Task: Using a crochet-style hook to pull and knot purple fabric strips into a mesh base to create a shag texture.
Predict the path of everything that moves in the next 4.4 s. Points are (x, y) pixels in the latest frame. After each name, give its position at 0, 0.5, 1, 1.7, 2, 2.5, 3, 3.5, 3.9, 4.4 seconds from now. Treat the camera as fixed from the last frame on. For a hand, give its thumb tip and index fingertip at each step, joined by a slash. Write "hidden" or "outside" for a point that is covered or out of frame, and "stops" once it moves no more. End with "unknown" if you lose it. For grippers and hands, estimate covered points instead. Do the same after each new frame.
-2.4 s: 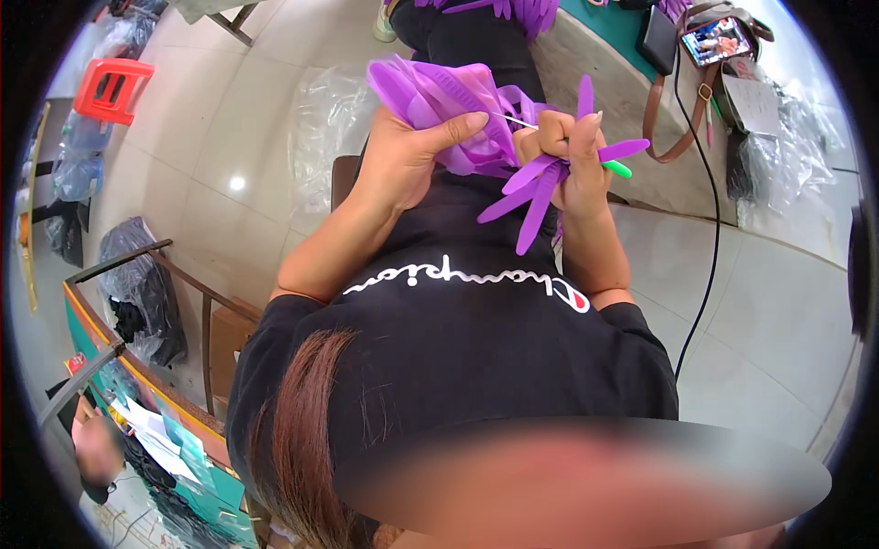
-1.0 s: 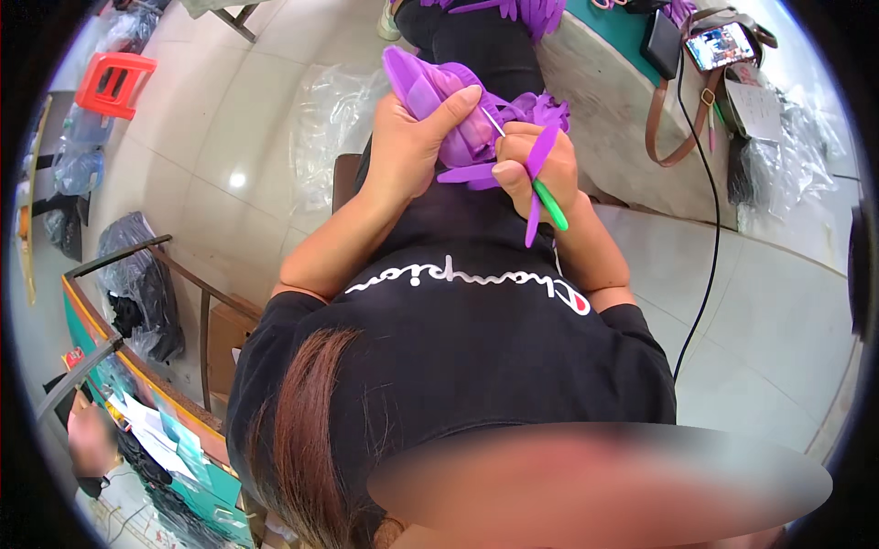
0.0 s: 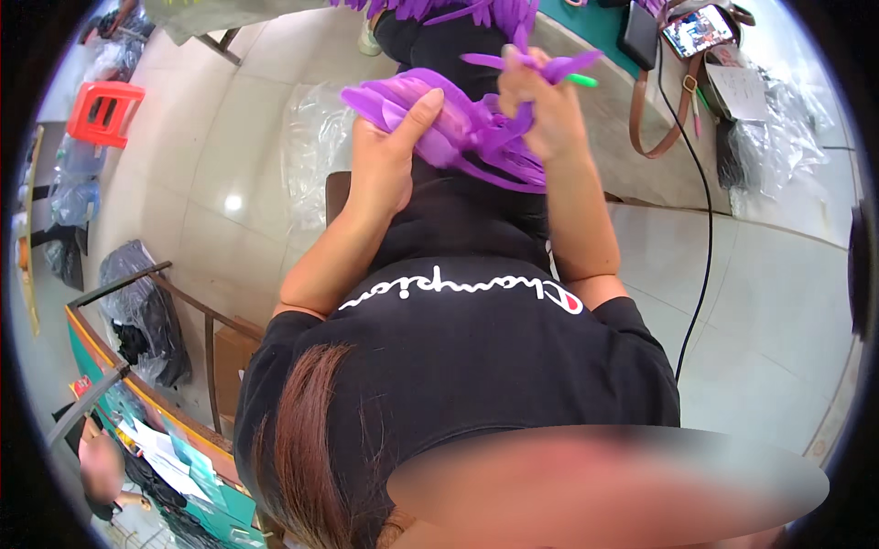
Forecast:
green-handled hook tool: (563, 78) (548, 106) (684, 129) (646, 122) (577, 145) (597, 133) (581, 96) (581, 96) (606, 95) (612, 104)
purple mesh with fabric strips: (446, 126) (471, 133) (532, 151) (477, 138) (454, 139) (455, 150) (481, 145) (468, 148) (492, 132) (460, 139)
left hand: (430, 95)/(432, 93) (436, 118)/(436, 94) (441, 109)/(471, 122) (442, 126)/(439, 69) (428, 126)/(422, 101) (396, 114)/(407, 97) (375, 110)/(359, 119) (408, 140)/(399, 148) (390, 88)/(419, 94) (415, 114)/(436, 93)
right hand: (523, 58)/(512, 65) (492, 87)/(514, 100) (689, 81)/(663, 102) (659, 81)/(625, 118) (602, 110)/(557, 154) (605, 93)/(560, 132) (573, 46)/(545, 90) (567, 43)/(542, 85) (612, 50)/(574, 79) (614, 58)/(583, 97)

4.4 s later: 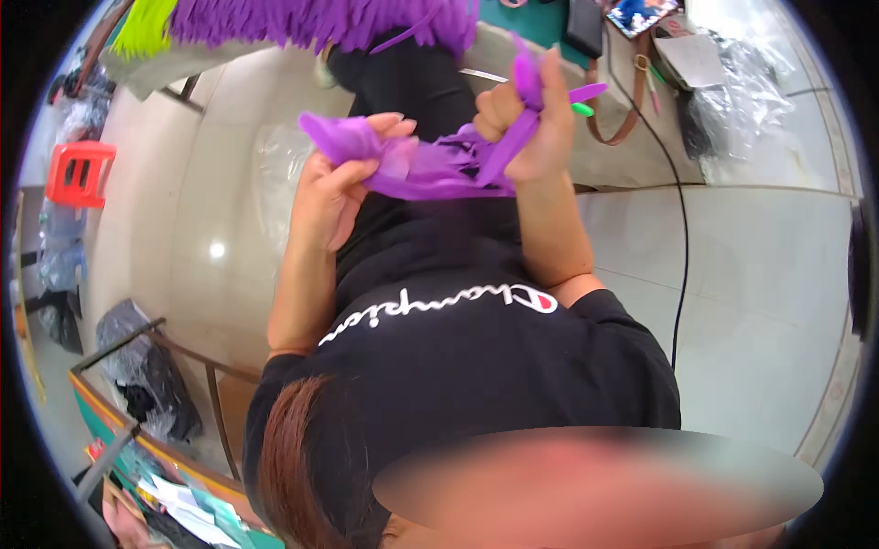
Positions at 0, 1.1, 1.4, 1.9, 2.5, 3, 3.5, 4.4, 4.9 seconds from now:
green-handled hook tool: (563, 102) (479, 100) (504, 92) (536, 96) (664, 126) (515, 148) (508, 160) (520, 192) (467, 215)
purple mesh with fabric strips: (419, 162) (420, 157) (423, 160) (434, 160) (469, 159) (417, 174) (410, 171) (401, 172) (393, 165)
left hand: (373, 145)/(392, 120) (374, 143)/(387, 109) (366, 143)/(378, 122) (391, 149)/(389, 119) (395, 161)/(410, 123) (403, 147)/(418, 136) (409, 148)/(409, 137) (399, 141)/(403, 141) (403, 150)/(399, 151)
right hand: (559, 55)/(533, 100) (543, 76)/(466, 99) (508, 63)/(488, 84) (510, 69)/(520, 102) (678, 90)/(651, 124) (529, 120)/(518, 161) (485, 138)/(480, 176) (467, 181)/(483, 182) (410, 219)/(438, 212)

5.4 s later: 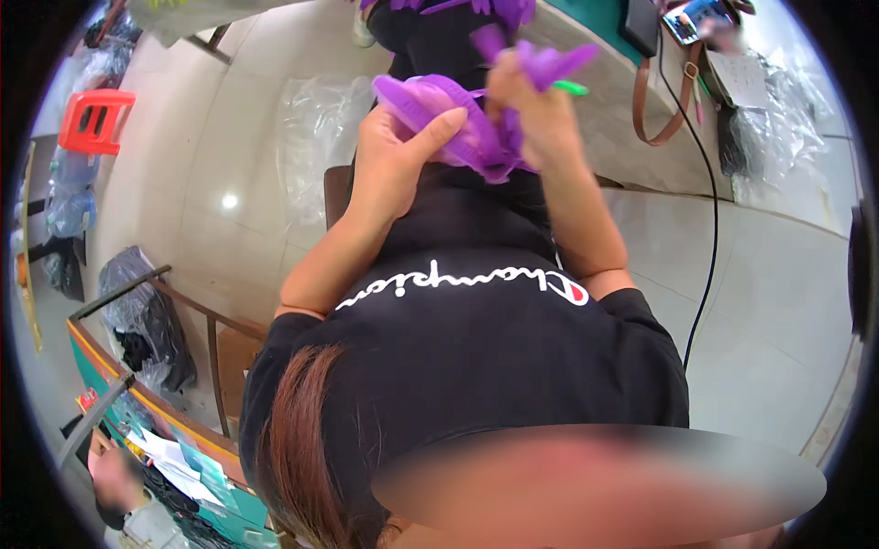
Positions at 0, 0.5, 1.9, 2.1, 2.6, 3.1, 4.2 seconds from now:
green-handled hook tool: (555, 85) (507, 114) (665, 116) (593, 119) (570, 129) (556, 147) (530, 204)
purple mesh with fabric strips: (460, 124) (461, 129) (520, 127) (465, 111) (462, 110) (463, 107) (467, 120)
left hand: (455, 109)/(450, 100) (462, 130)/(452, 124) (446, 102)/(459, 102) (453, 106)/(464, 100) (459, 113)/(464, 100) (462, 117)/(461, 101) (448, 108)/(440, 115)
right hand: (515, 58)/(500, 74) (465, 82)/(477, 90) (669, 74)/(634, 108) (618, 88)/(578, 134) (571, 87)/(539, 135) (530, 101)/(509, 136) (475, 198)/(505, 182)

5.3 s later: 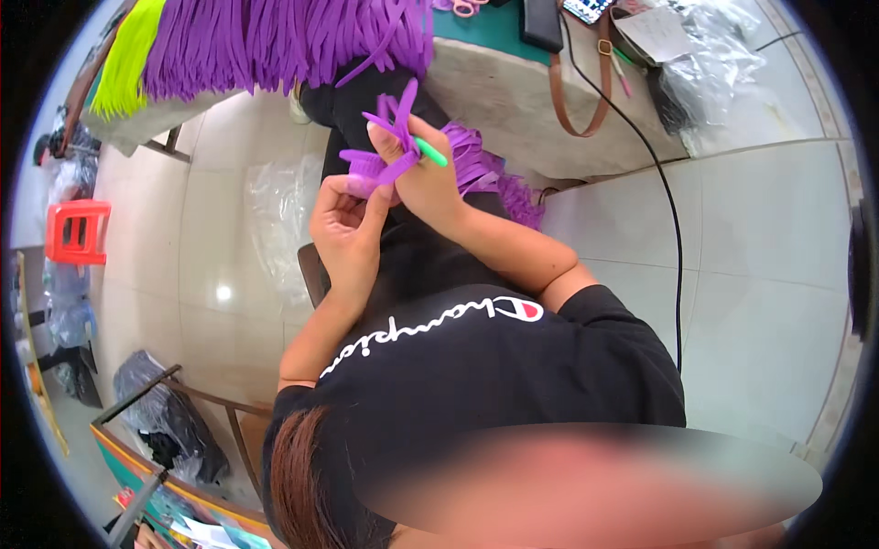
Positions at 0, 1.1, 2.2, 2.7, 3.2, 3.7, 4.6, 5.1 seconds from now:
green-handled hook tool: (423, 147) (491, 138) (786, 41) (725, 52) (640, 79) (548, 119) (471, 163) (757, 114)
purple mesh with fabric strips: (391, 167) (432, 170) (499, 87) (437, 83) (398, 84) (353, 188) (367, 133) (588, 80)
left hand: (389, 185)/(377, 185) (349, 169)/(344, 165) (175, 201)/(170, 196) (177, 214)/(192, 200) (254, 137)/(280, 111) (275, 138)/(309, 121) (271, 74)/(289, 57) (477, 147)/(510, 70)
right hand: (372, 131)/(377, 144) (428, 116)/(423, 126) unknown

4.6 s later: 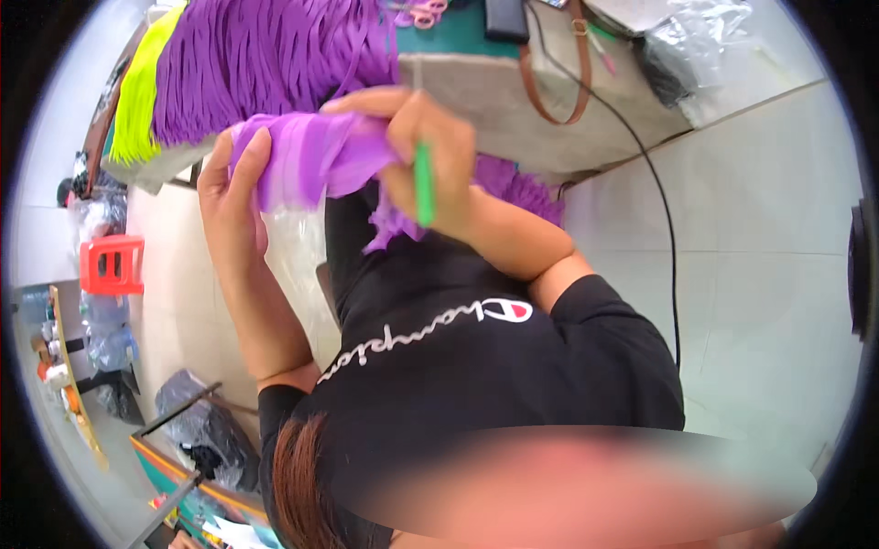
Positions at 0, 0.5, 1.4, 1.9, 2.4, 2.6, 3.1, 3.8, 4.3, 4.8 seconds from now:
green-handled hook tool: (423, 172) (721, 47) (412, 157) (415, 168) (436, 147) (407, 200) (450, 149) (441, 156) (438, 158) (501, 65)
purple mesh with fabric strips: (330, 162) (492, 65) (382, 210) (372, 216) (373, 214) (361, 220) (391, 218) (380, 217) (380, 218) (421, 220)
left hand: (243, 126)/(260, 106) (366, 166)/(409, 82) (350, 186)/(354, 166) (347, 189)/(347, 175) (342, 190)/(351, 178) (339, 192)/(345, 183) (377, 194)/(382, 182) (364, 187)/(366, 179) (363, 187)/(365, 178) (419, 225)/(418, 222)
right hand: (364, 143)/(395, 146) outside (364, 170)/(407, 162) (371, 173)/(410, 169) (435, 121)/(415, 140) (371, 194)/(396, 189) (397, 151)/(438, 153) (412, 163)/(403, 163) (410, 162)/(401, 165) (458, 53)/(450, 57)

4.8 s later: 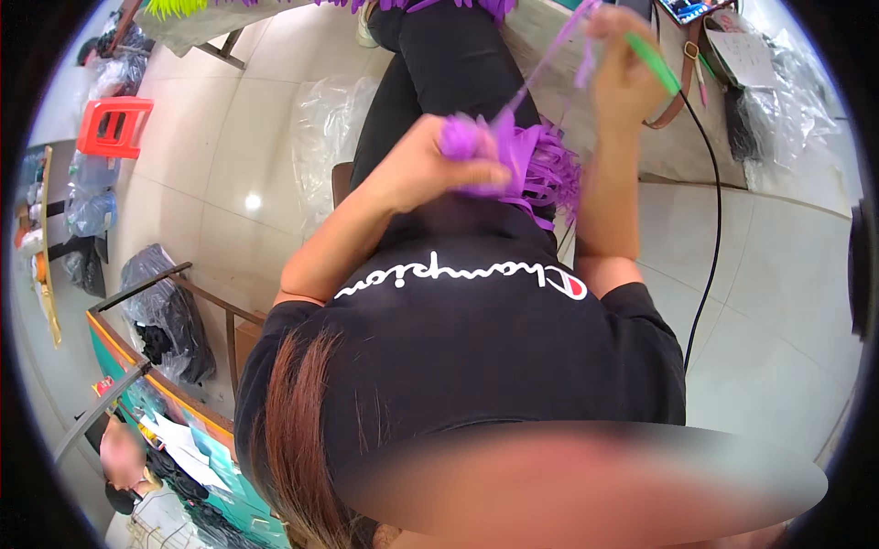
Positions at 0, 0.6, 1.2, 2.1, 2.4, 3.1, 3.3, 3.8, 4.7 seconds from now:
green-handled hook tool: (646, 55) (619, 81) (516, 104) (510, 164) (505, 164) (494, 164) (499, 147) (532, 106) (553, 140)
purple mesh with fabric strips: (505, 158) (474, 140) (475, 152) (452, 134) (453, 135) (453, 133) (459, 135) (473, 140) (467, 145)
left hand: (502, 162)/(498, 159) (456, 94)/(465, 92) (483, 116)/(460, 53) (443, 79)/(437, 83) (446, 78)/(439, 90) (443, 78)/(435, 90) (446, 78)/(438, 89) (454, 98)/(446, 92) (458, 95)/(437, 40)
right hand: (612, 22)/(599, 21) (584, 58)/(572, 51) (469, 93)/(468, 88) (471, 143)/(477, 138) (462, 146)/(470, 139) (452, 135)/(464, 135) (465, 123)/(476, 143) (478, 96)/(517, 109) (496, 125)/(541, 142)

